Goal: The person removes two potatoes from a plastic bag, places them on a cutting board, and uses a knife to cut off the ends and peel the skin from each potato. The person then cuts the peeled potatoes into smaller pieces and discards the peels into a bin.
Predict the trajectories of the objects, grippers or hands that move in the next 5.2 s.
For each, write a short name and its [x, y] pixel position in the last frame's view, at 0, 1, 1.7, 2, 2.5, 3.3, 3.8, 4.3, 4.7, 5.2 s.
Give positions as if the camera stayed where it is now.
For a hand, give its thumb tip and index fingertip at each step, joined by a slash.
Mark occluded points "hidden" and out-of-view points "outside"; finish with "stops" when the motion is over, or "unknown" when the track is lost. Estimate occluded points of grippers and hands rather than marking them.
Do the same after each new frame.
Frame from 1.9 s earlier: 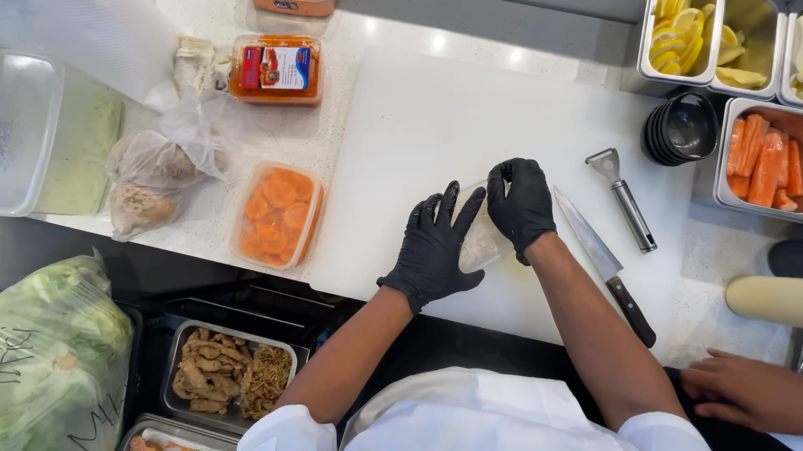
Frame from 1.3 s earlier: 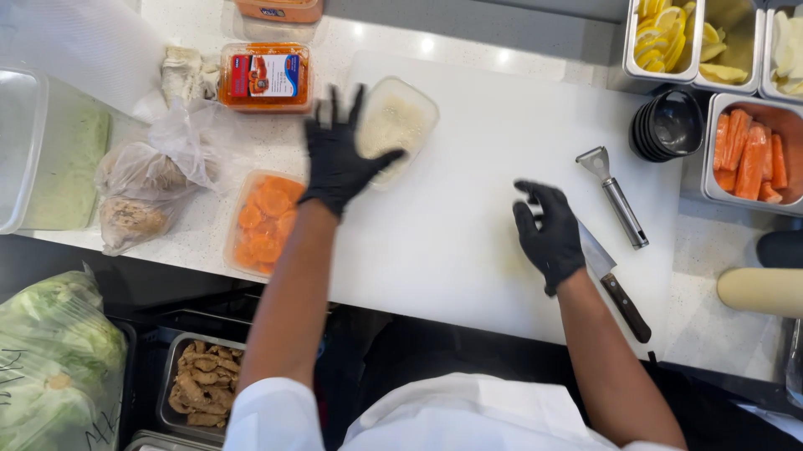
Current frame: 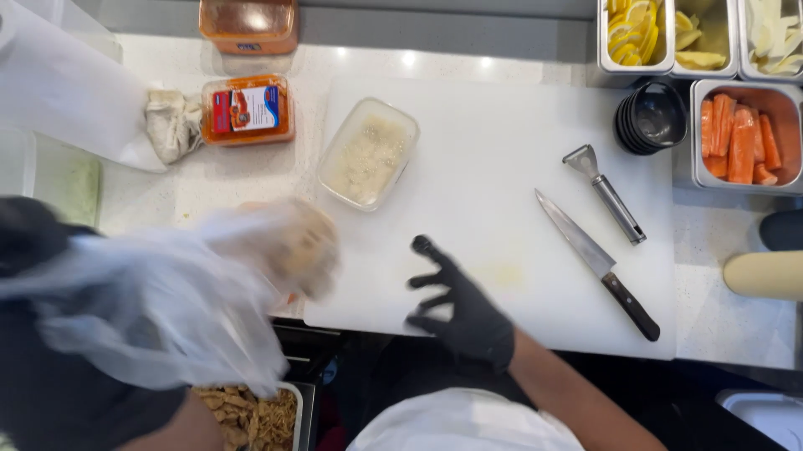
clear plastic bag of potatoes: [220, 282] [408, 288] [409, 273] [440, 274] [424, 277] [420, 266] [407, 266] [401, 278] [390, 275] [409, 270]
round potato with a long thin root: hidden [439, 259] [442, 252] [438, 249] [442, 250] [435, 234] [430, 261] [432, 265] [433, 267] [466, 274]
left hand: outside/[18, 291] [355, 262]/[369, 256] [314, 272]/[356, 258] [464, 348]/[450, 293] [411, 306]/[412, 279] [424, 296]/[420, 280] [386, 274]/[373, 257] [387, 298]/[381, 273] [376, 268]/[343, 241] [415, 252]/[379, 220]
right hand: [416, 323]/[425, 245] [458, 296]/[462, 237] [438, 349]/[440, 278] [448, 305]/[445, 277] [445, 321]/[437, 289] [438, 259]/[440, 245] [467, 267]/[451, 259] [427, 278]/[426, 253] [428, 297]/[431, 242] [460, 312]/[466, 246]

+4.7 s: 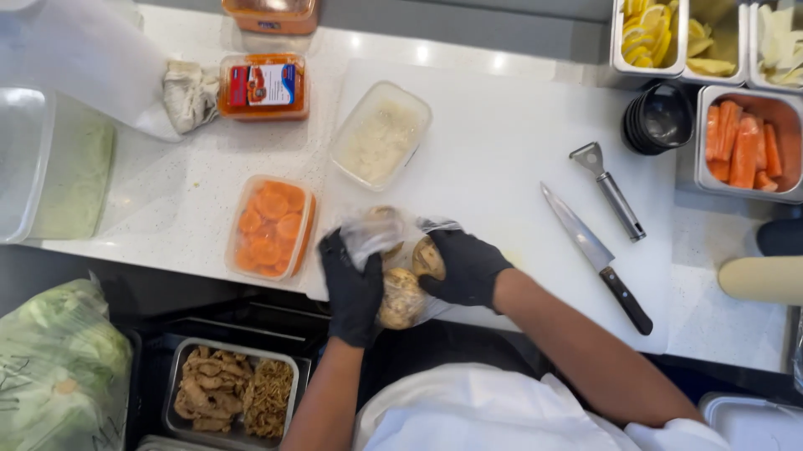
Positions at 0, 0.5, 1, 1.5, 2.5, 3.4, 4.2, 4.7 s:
clear plastic bag of potatoes: [389, 261] [408, 258] [406, 252] [403, 252] [404, 249] [402, 257] [383, 254] [176, 189]
round potato with a long thin root: [430, 257] [463, 266] [506, 249] [503, 199] stops
round potato with dark spots: [380, 229] [386, 225] [391, 221] [402, 226] [420, 221] [463, 230] [525, 251] [525, 258]
left hand: [374, 253]/[343, 224] [414, 240]/[381, 205] [397, 236]/[362, 214] [373, 231]/[352, 215] [385, 221]/[382, 210] [360, 225]/[377, 223] [410, 276]/[374, 236] [212, 204]/[153, 185]
right hand: [424, 285]/[431, 232] [455, 302]/[466, 238] [494, 271]/[520, 214] [481, 235]/[481, 199] [408, 217]/[404, 204] [457, 264]/[470, 207] [543, 247]/[544, 224] [588, 257]/[598, 238]

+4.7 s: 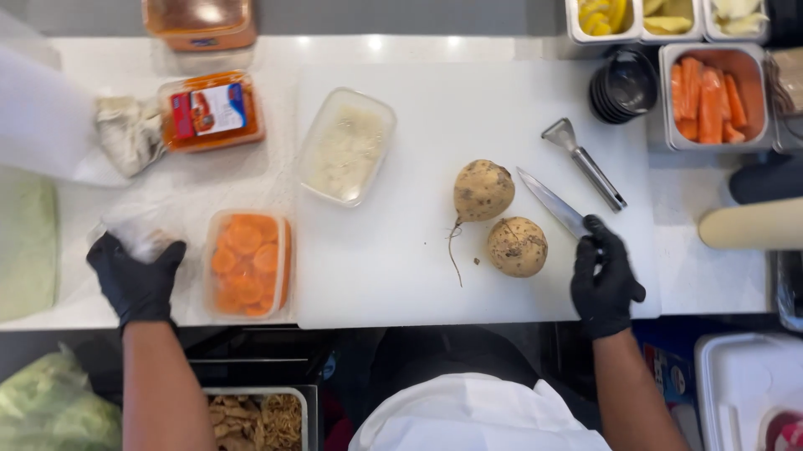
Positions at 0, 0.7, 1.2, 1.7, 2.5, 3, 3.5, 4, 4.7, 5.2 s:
clear plastic bag of potatoes: [141, 238] [143, 291] stops
round potato with a long thin root: [483, 190] [483, 190] [449, 220] [468, 233] [474, 245] stops
round potato with dark spots: [517, 247] [517, 247] [506, 178] [505, 128] stops
kitchen knife with dark handle: [578, 229] [578, 229] [578, 229] [596, 240] [544, 308] [498, 250] [619, 256] [612, 255] stops
potato tip with thin root: hidden hidden hidden hidden hidden [506, 232] [554, 223] [558, 207] hidden hidden
left hand: [183, 245]/[113, 236] [429, 241]/[452, 205] [473, 231]/[421, 209] [487, 251]/[455, 203] [491, 247]/[461, 221] [486, 243]/[458, 214] [532, 232]/[533, 230] [558, 217]/[550, 203] outside [489, 331]/[478, 298]
right hand: [583, 242]/[591, 220] [609, 287]/[626, 255] [490, 201]/[513, 142] [593, 268]/[613, 236] [560, 339]/[564, 338] [505, 275]/[518, 274] [621, 282]/[637, 271] [581, 267]/[565, 268] [511, 206]/[505, 214] [538, 266]/[535, 249]

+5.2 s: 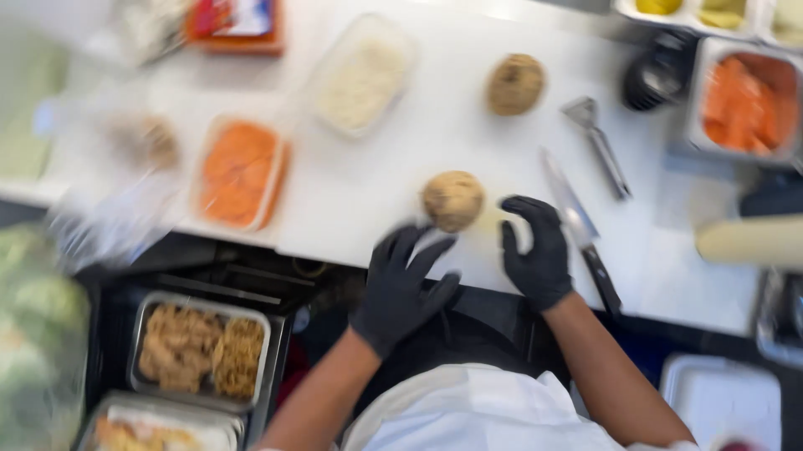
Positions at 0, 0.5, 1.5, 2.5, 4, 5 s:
round potato with a long thin root: [453, 200] [484, 207] [465, 212] [478, 200] [487, 188] [475, 190]
kitchen knife with dark handle: [582, 232] [582, 232] [521, 280] [572, 263] [539, 244] [523, 217]
left hand: [446, 277]/[442, 241] [503, 239]/[505, 170] [469, 225]/[452, 199] [479, 223]/[491, 170] [503, 200]/[485, 158] [490, 233]/[486, 179]
right hand: [508, 227]/[509, 208] [578, 266]/[613, 235] [529, 316]/[537, 325] [569, 294]/[564, 290] [537, 269]/[548, 281] [523, 242]/[529, 239]

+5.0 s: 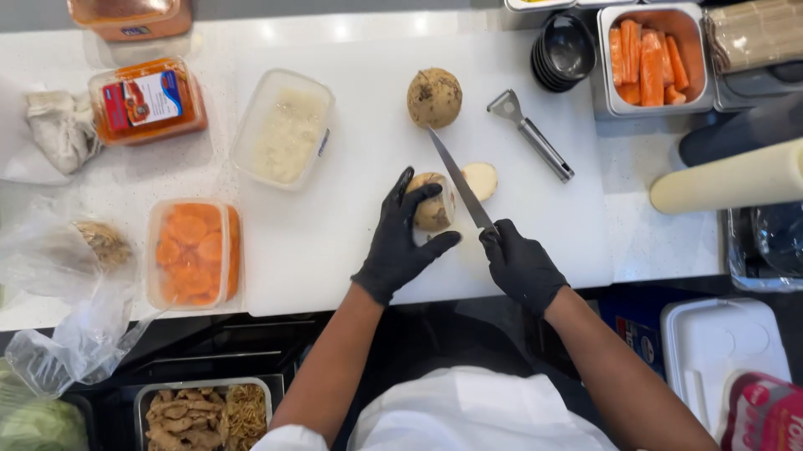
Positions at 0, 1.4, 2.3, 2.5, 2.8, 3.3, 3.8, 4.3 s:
round potato with a long thin root: [429, 202] [410, 198] [409, 189] [409, 185] [413, 188] [406, 183] [404, 188] [385, 215]
kitchen knife with dark handle: [479, 215] [474, 259] [457, 234] [458, 231] [458, 231] [443, 216] [447, 216] [512, 228]
left hand: [450, 239]/[430, 191] [412, 211]/[396, 197] [415, 208]/[395, 192] [413, 206]/[395, 191] [412, 205]/[391, 191] [410, 196]/[391, 182] [425, 199]/[398, 177] [395, 252]/[375, 191]
right hand: [486, 240]/[493, 234] [480, 283]/[495, 287] [463, 255]/[482, 259] [466, 252]/[484, 257] [465, 252]/[482, 252] [452, 236]/[471, 237] [453, 234]/[465, 231] [518, 256]/[521, 255]

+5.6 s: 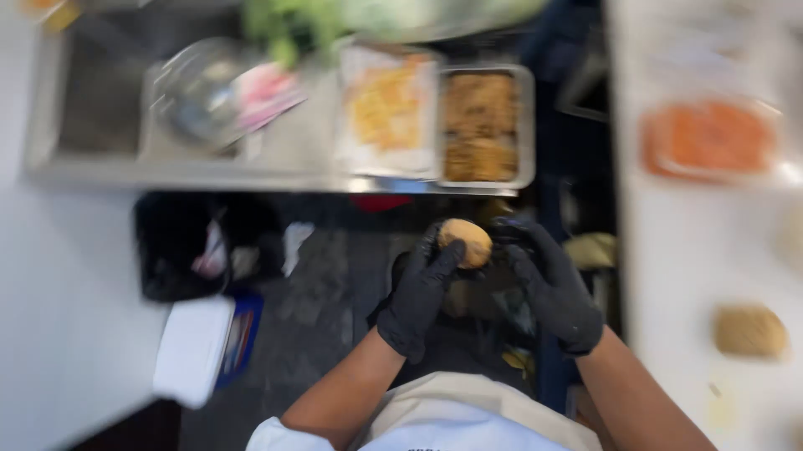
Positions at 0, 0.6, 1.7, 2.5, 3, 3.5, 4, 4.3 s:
round potato with a long thin root: [749, 332] hidden outside outside outside outside outside outside
left hand: [454, 245]/[460, 230] [278, 286]/[287, 274] outside outside outside outside [778, 339]/outside outside
right hand: [512, 254]/[503, 223] [445, 279]/[435, 261] outside outside outside [760, 414]/outside outside outside

